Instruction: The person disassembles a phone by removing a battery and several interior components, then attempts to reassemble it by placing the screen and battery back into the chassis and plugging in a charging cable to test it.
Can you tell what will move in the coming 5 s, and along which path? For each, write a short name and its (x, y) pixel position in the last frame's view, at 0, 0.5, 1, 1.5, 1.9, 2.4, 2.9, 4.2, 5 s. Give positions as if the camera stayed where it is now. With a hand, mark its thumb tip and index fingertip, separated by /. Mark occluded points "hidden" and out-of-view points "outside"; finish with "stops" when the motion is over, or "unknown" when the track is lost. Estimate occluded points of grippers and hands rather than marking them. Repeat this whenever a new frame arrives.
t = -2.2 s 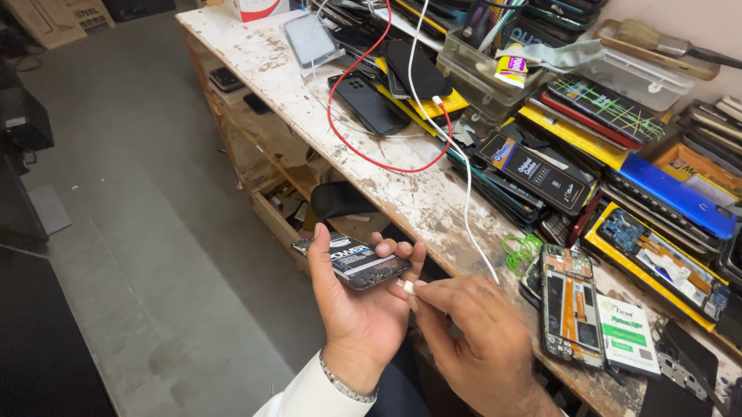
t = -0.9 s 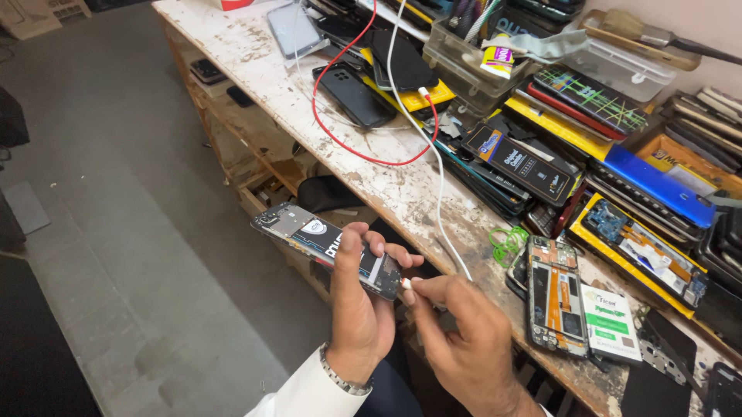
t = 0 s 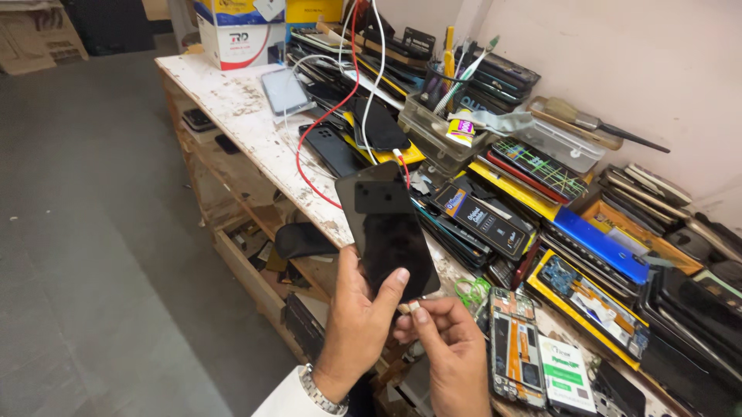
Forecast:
black smartphone with exposed battery: (386, 232) (389, 233) (394, 235) (376, 244) (330, 240) (347, 247) (364, 257) (374, 259) (358, 258)
white charging cable: (366, 141) (367, 147) (371, 150) (387, 179) (415, 208) (420, 205) (434, 203) (447, 215) (414, 199)
left hand: (402, 273)/(378, 238) (408, 272)/(389, 249) (415, 274)/(397, 249) (397, 272)/(380, 237) (329, 244)/(335, 237) (343, 253)/(349, 251) (362, 268)/(365, 266) (389, 283)/(385, 249) (382, 285)/(366, 240)
right hand: (418, 313)/(414, 310) (419, 321)/(422, 314) (425, 321)/(432, 322) (425, 324)/(435, 323) (431, 339)/(439, 333) (433, 332)/(436, 322) (411, 322)/(422, 313) (430, 338)/(443, 331) (403, 328)/(417, 331)

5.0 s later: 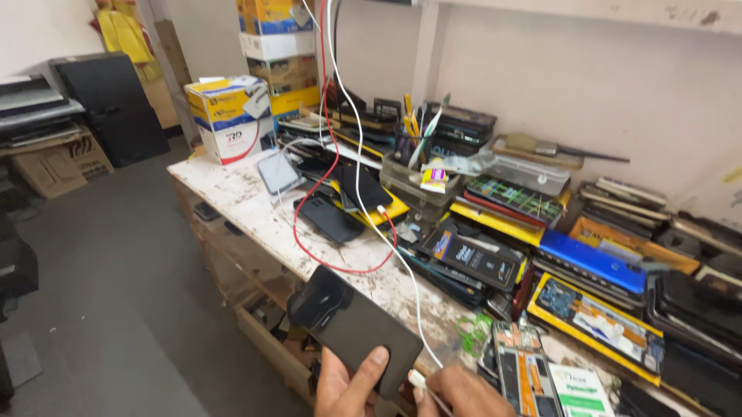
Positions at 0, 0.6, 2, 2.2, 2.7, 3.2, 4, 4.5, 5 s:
black smartphone with exposed battery: (354, 327) (362, 318) (391, 323) (388, 336) (397, 347) (406, 360) (405, 310) (400, 311) (364, 317)
white charging cable: (401, 257) (392, 261) (423, 275) (422, 287) (426, 327) (427, 312) (393, 224) (391, 228) (400, 260)
left hand: (380, 350)/(359, 307) (392, 353)/(368, 311) (405, 360)/(398, 339) (407, 361)/(400, 339) unknown
right hand: (416, 390)/(430, 391) (434, 393)/(436, 391) (442, 404)/(445, 405) (440, 407)/(442, 414) (446, 411)/outside (443, 411)/(441, 416) (446, 402)/(448, 406) (446, 400)/(447, 402) (439, 413)/(446, 405)

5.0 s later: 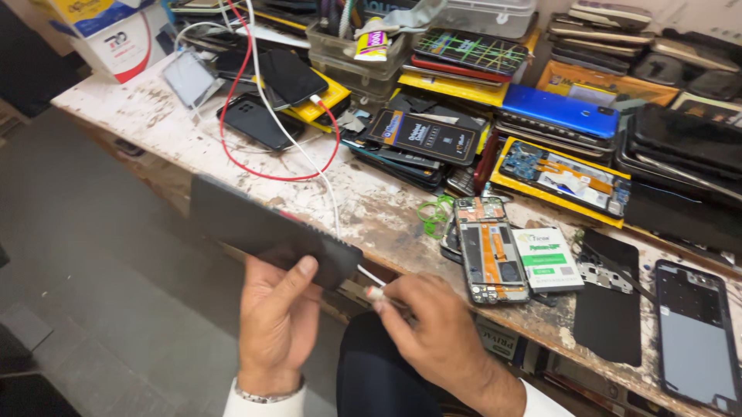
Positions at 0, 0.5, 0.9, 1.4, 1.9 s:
black smartphone with exposed battery: (274, 232) (386, 358) (513, 405) (521, 403) outside
white charging cable: (304, 153) (241, 233) (241, 233) hidden hidden
left hand: (307, 264)/(293, 227) (403, 385)/(398, 360) outside/(466, 350) outside outside
right hand: (383, 303)/(390, 294) (437, 399)/(450, 370) outside outside outside

